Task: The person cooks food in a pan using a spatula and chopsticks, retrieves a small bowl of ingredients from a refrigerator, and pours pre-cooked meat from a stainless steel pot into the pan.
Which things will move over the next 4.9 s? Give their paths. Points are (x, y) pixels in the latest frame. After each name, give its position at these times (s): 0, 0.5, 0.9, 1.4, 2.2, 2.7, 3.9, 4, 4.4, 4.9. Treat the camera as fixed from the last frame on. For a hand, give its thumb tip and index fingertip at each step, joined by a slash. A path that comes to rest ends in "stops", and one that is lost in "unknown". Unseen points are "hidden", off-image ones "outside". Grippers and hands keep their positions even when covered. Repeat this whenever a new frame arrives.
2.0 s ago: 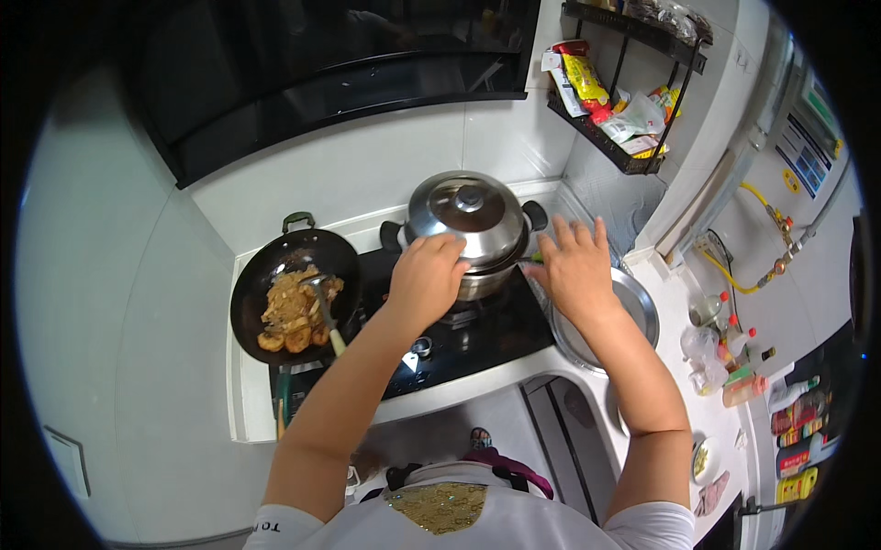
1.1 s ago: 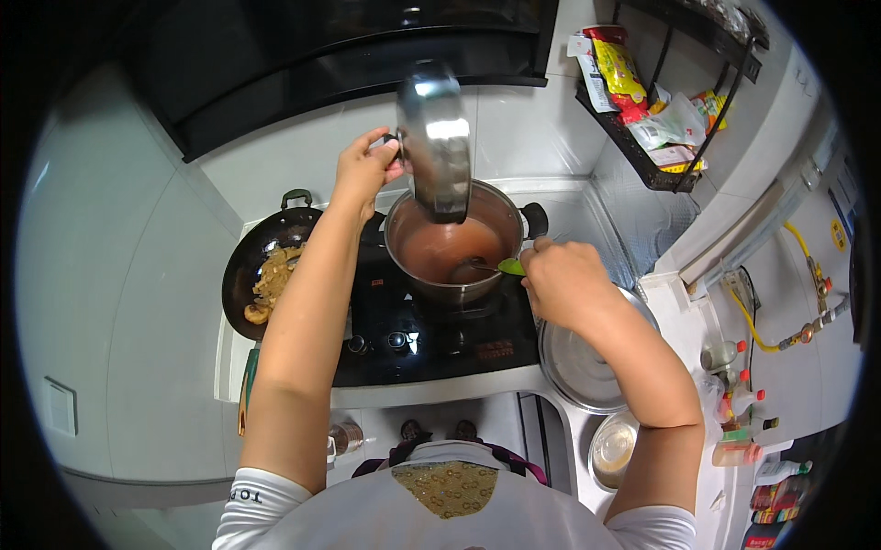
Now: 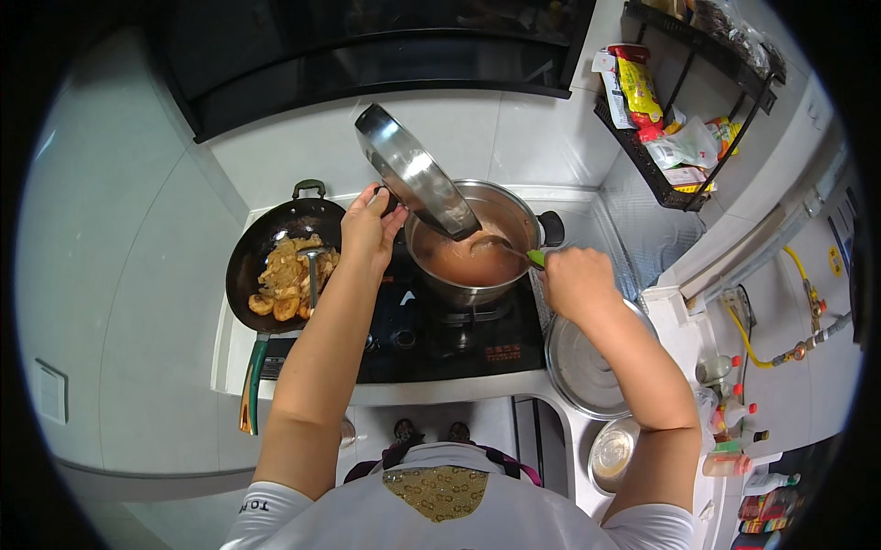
domed steel pot lid: (416, 173) (403, 168) (398, 167) (398, 168) (396, 171) (395, 171) (421, 163) (426, 162) (480, 215) (478, 230)
green-handled ladle: (523, 254) (504, 255) (526, 241) (503, 270) (530, 260) (504, 255) (518, 257) (517, 257) (532, 277) (532, 289)
left hand: (384, 188)/(379, 183) (374, 187)/(373, 183) (369, 187)/(368, 185) (370, 188)/(367, 185) (369, 193)/(364, 189) (367, 193)/(361, 188) (386, 182)/(373, 172) (389, 182)/(377, 170) (475, 200)/(475, 177) (483, 211)/(485, 192)
right hand: (555, 281)/(558, 275) (530, 269)/(540, 260) (557, 263)/(559, 258) (532, 274)/(546, 269) (561, 276)/(566, 275) (526, 268)/(532, 262) (542, 277)/(548, 261) (538, 279)/(543, 261) (560, 305)/(556, 285) (557, 320)/(575, 273)

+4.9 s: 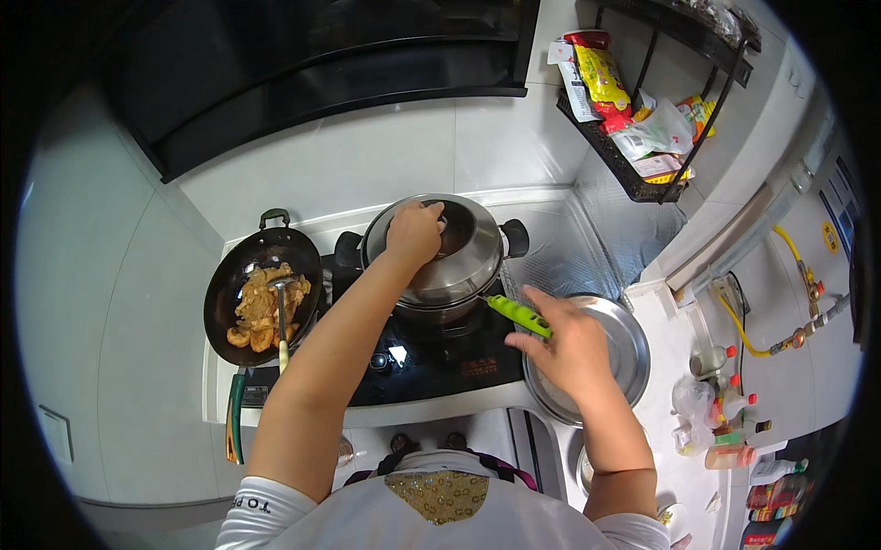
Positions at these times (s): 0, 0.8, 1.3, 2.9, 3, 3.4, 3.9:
domed steel pot lid: (436, 247) (431, 240) (419, 243) stops
left hand: (440, 227)/(441, 207) (437, 223)/(438, 200) (428, 225)/(423, 186) (265, 431)/(265, 409) (265, 429)/(263, 407) (265, 410)/(270, 394) (251, 400)/(265, 392)
right hand: (515, 341)/(531, 289) (473, 344)/(486, 315) (477, 381)/(490, 380) (273, 433)/(260, 420) (275, 431)/(261, 418) (299, 413)/(257, 397) (292, 414)/(250, 397)

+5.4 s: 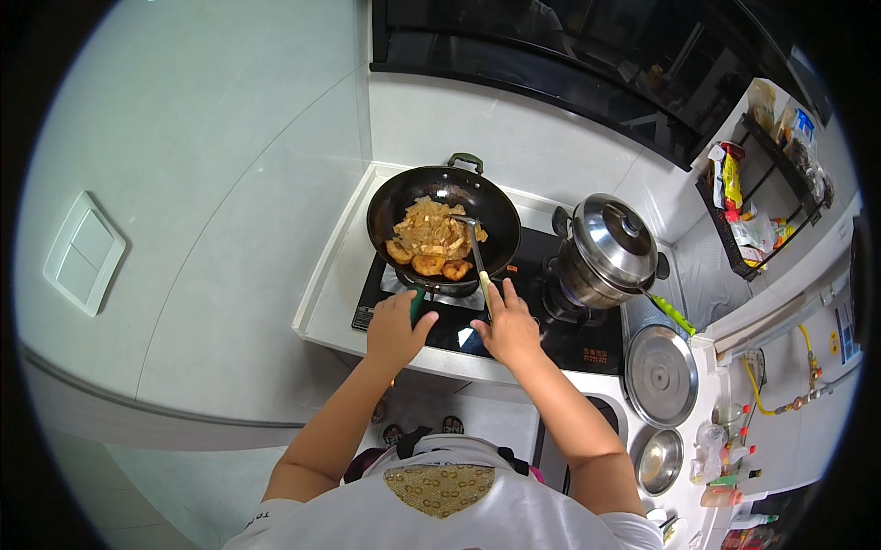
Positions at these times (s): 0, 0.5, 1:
metal spatula with cream handle: (479, 263) (518, 227) (491, 239)
left hand: (430, 313)/(414, 294) (417, 331)/(410, 294) (417, 320)/(414, 301)
right hand: (482, 323)/(495, 283) (546, 247)/(547, 238) (508, 241)/(510, 250)

